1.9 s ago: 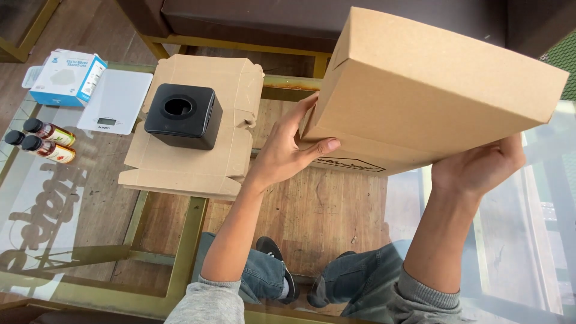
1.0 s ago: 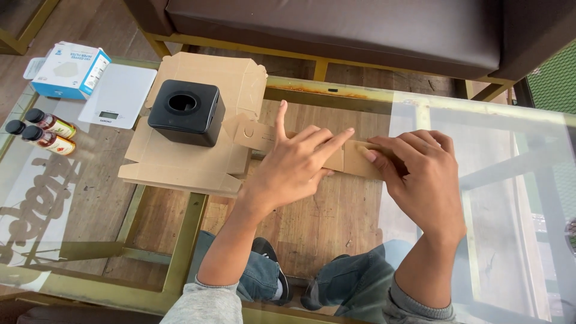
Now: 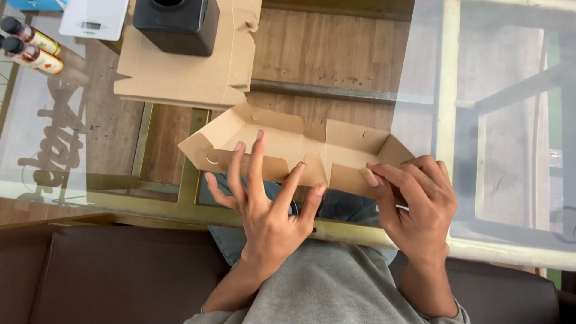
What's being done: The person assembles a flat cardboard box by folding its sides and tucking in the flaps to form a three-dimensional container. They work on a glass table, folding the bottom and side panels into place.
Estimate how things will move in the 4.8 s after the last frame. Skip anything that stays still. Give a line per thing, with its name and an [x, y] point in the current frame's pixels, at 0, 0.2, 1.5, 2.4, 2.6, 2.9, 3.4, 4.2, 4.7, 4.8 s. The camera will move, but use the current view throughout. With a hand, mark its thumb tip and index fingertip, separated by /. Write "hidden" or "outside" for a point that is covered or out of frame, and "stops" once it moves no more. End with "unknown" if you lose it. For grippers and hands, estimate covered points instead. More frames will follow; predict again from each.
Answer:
brown cardboard box with logo: [301, 148] [301, 164] [346, 164] [335, 168] [334, 164] [333, 164] [333, 174] [335, 175] [379, 156] [401, 153]
left hand: [322, 183]/[307, 172] [307, 190]/[307, 187] [343, 230]/[345, 213] [343, 229]/[345, 221] [344, 230]/[344, 218] [348, 234]/[346, 217] [355, 242]/[347, 200] [359, 234]/[345, 202] [298, 220]/[289, 173] [311, 232]/[297, 181]
right hand: [373, 168]/[373, 170] [373, 175]/[371, 182] [373, 195]/[369, 198] [365, 196]/[367, 202] [365, 196]/[365, 196] [364, 200]/[367, 205] [367, 207]/[366, 209] [362, 226]/[353, 201] [383, 229]/[416, 186] [401, 231]/[439, 191]

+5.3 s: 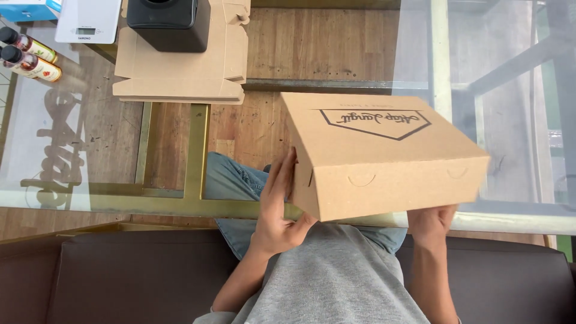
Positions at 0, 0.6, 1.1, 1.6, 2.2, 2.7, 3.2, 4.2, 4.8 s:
brown cardboard box with logo: [383, 153] [340, 150] [372, 154] [375, 153] [362, 141] [364, 139] [355, 134] [347, 138] [346, 139]
left hand: [322, 211]/[289, 151] [322, 198]/[353, 187] [306, 192]/[326, 182] [312, 191]/[315, 172] [334, 209]/[321, 178] [342, 187]/[344, 199] [339, 179]/[346, 191] [337, 176]/[350, 165] [339, 179]/[354, 165]
right hand: [424, 188]/[415, 179] [377, 242]/[376, 209] [361, 214]/[380, 170] [363, 200]/[391, 175] [356, 205]/[374, 169] [366, 190]/[388, 176] [371, 194]/[362, 177] [364, 211]/[362, 187] [349, 218]/[360, 184]

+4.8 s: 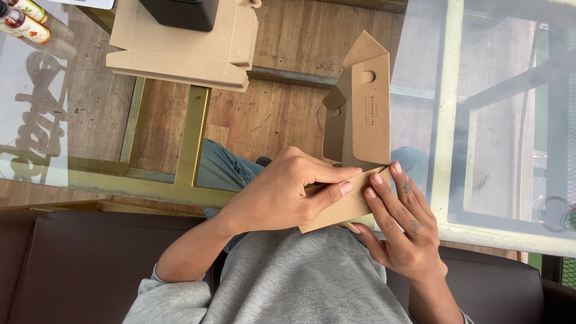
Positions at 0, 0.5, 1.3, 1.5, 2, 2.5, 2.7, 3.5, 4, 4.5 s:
brown cardboard box with logo: [358, 144] [362, 141] [378, 170] [359, 178] [394, 152] [396, 134] [391, 128] [364, 156] [356, 145] [329, 114]
left hand: [350, 186]/[365, 172] [371, 188]/[388, 152] [273, 164]/[267, 126] [282, 187]/[270, 125] [314, 174]/[292, 140] [311, 176]/[315, 160] [307, 172]/[304, 154] [332, 222]/[326, 224] [377, 221]/[377, 223] [336, 188]/[330, 194]
right hand: [350, 224]/[366, 192] [335, 216]/[342, 194] [448, 189]/[471, 153] [451, 160]/[427, 140] [437, 159]/[438, 140] [348, 183]/[365, 144] [353, 176]/[368, 136] [425, 197]/[407, 204] [401, 207]/[399, 199] [359, 183]/[360, 174]

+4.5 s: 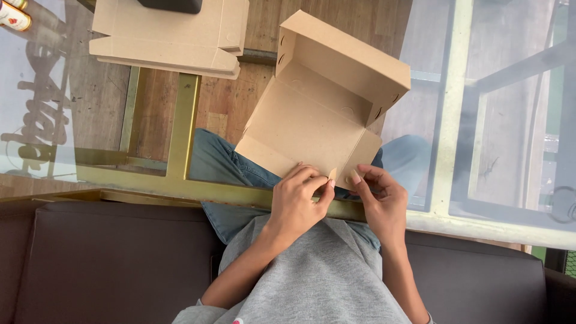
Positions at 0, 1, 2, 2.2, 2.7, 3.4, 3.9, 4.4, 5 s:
brown cardboard box with logo: [324, 103] [320, 102] [317, 98] [317, 98] [318, 96] [316, 97] [316, 99] [331, 102] [359, 111]
left hand: [331, 182]/[325, 188] [321, 193]/[334, 174] [321, 181]/[328, 170] [322, 180]/[326, 169] [325, 181]/[325, 177] [325, 181]/[324, 181] [286, 168]/[287, 153] [257, 144]/[259, 134] [301, 165]/[301, 156]
right hand: [356, 177]/[358, 167] [342, 179]/[351, 165] [338, 179]/[348, 158] [339, 180]/[347, 160] [337, 179]/[351, 159] [328, 173]/[349, 154] [322, 187]/[326, 170] [337, 187]/[341, 186] [347, 200]/[361, 175]

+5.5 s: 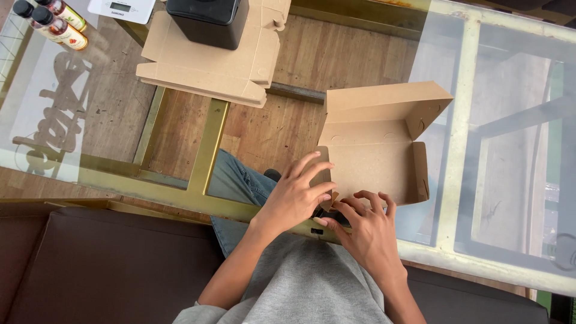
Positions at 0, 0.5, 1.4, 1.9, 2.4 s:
brown cardboard box with logo: [378, 144] [374, 140] [375, 139] [374, 139] [407, 189]
left hand: [326, 193]/[331, 188] [325, 191]/[319, 187] [330, 190]/[333, 180] [321, 198]/[317, 199] [323, 202]/[328, 188]
right hand: [323, 217]/[334, 204] [333, 216]/[332, 215] [334, 211]/[334, 209] [322, 213]/[326, 200] [337, 207]/[325, 189]

